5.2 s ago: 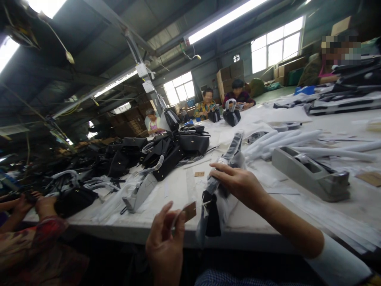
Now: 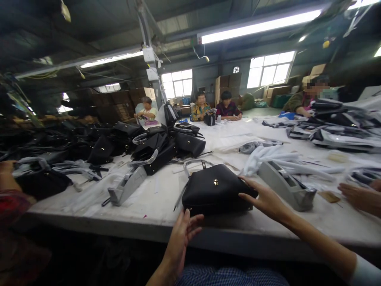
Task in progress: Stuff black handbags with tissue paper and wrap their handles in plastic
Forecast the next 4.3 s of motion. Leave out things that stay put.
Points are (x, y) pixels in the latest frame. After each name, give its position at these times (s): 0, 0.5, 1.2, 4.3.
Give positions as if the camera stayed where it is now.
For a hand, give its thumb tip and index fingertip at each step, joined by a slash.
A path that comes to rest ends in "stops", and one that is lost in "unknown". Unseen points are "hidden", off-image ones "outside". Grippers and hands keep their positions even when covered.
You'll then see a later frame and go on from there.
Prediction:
black handbag with gold clasp and wrapped handles: (217, 191) (220, 194) (220, 197) (217, 177)
black handbag with wrapped handles: (154, 154) (154, 154) (154, 154) (164, 150)
black handbag with gold studs: (190, 145) (190, 145) (190, 145) (182, 139)
left hand: (187, 210)/(190, 208) (216, 215)/(218, 190) (208, 221)/(221, 207) (184, 129)/(182, 127)
right hand: (241, 192)/(239, 176) (239, 209)/(230, 185) (231, 211)/(225, 200) (189, 177)/(184, 178)

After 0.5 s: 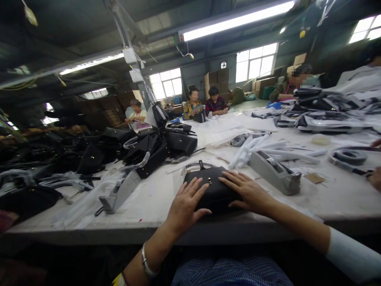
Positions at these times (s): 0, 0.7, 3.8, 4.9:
black handbag with gold clasp and wrapped handles: (211, 189) (213, 193) (210, 173) (207, 175)
black handbag with wrapped handles: (148, 155) (148, 155) (157, 152) (142, 151)
black handbag with gold studs: (182, 143) (182, 143) (174, 139) (173, 141)
left hand: (208, 210)/(208, 185) (203, 217)/(214, 201) (174, 129)/(172, 127) (148, 138)/(144, 138)
right hand: (231, 202)/(220, 179) (224, 204)/(218, 195) (182, 176)/(178, 178) (183, 175)/(179, 176)

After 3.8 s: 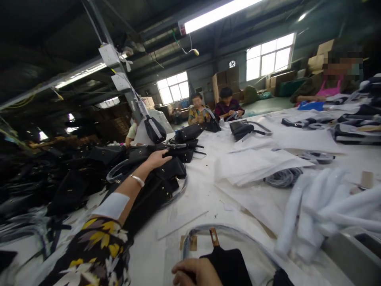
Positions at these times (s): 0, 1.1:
black handbag with gold clasp and wrapped handles: (238, 272) (231, 283)
black handbag with wrapped handles: (152, 183) (127, 187)
black handbag with gold studs: (173, 168) (169, 176)
left hand: (171, 157)/(169, 152) (122, 185)/(118, 182)

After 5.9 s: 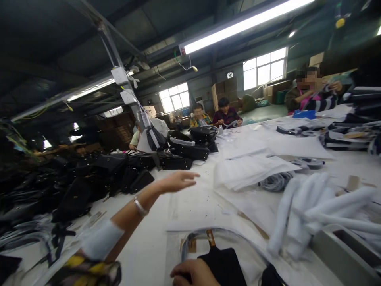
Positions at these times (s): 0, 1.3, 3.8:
black handbag with gold clasp and wrapped handles: (229, 270) outside outside
left hand: (198, 182)/(200, 174) outside outside
right hand: (175, 285)/(169, 278) outside outside

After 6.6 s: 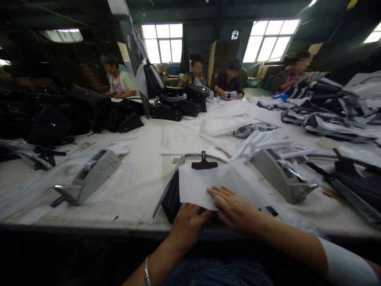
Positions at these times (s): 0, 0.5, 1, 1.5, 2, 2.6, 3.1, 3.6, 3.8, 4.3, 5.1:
black handbag with gold clasp and wrapped handles: (205, 195) (206, 195) (205, 197) (206, 192) (207, 190) (208, 192) (208, 195) (208, 182) (207, 184) (208, 181) (208, 190)
white tissue paper sheet: (217, 187) (212, 190) (209, 192) (211, 188) (211, 187) (211, 190) (210, 193) (208, 181) (208, 183) (208, 181) (209, 191)
left hand: (209, 219)/(215, 208) (208, 219)/(213, 213) (211, 234)/(215, 229) (207, 206)/(206, 187) (207, 206)/(207, 191) (207, 207)/(208, 193) (203, 212)/(207, 193) (205, 179)/(200, 174) (206, 180)/(198, 176) (202, 180)/(197, 177) (199, 178)/(201, 174)
right hand: (219, 211)/(209, 204) (206, 220)/(196, 199) (206, 228)/(196, 202) (218, 196)/(209, 191) (219, 200)/(207, 197) (220, 201)/(208, 197) (223, 202)/(208, 190) (217, 182)/(214, 176) (215, 182)/(218, 181) (218, 179)/(220, 181) (216, 189)/(222, 185)

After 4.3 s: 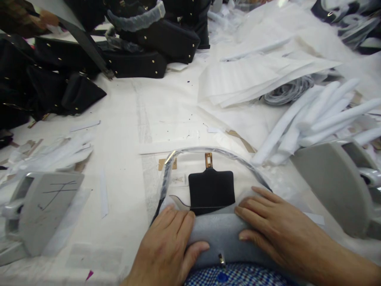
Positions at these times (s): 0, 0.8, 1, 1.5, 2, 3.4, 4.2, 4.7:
black handbag with gold clasp and wrapped handles: (217, 237) (217, 235) (219, 241) (218, 244) (217, 244) (215, 264) (217, 268) (215, 255)
white tissue paper sheet: (218, 237) (218, 237) (221, 244) (220, 248) (220, 247) (217, 266) (212, 264) (208, 250)
left hand: (207, 242)/(198, 221) (200, 220)/(204, 204) (210, 247)/(213, 222) (216, 274)/(217, 230) (214, 277)/(222, 240) (213, 285)/(212, 237) outside outside
right hand: (238, 234)/(238, 225) (229, 221)/(238, 208) (230, 225)/(237, 209) (246, 266)/(230, 225) (245, 263)/(231, 227) (229, 280)/(211, 280) (220, 271)/(212, 264) (211, 248)/(213, 243)

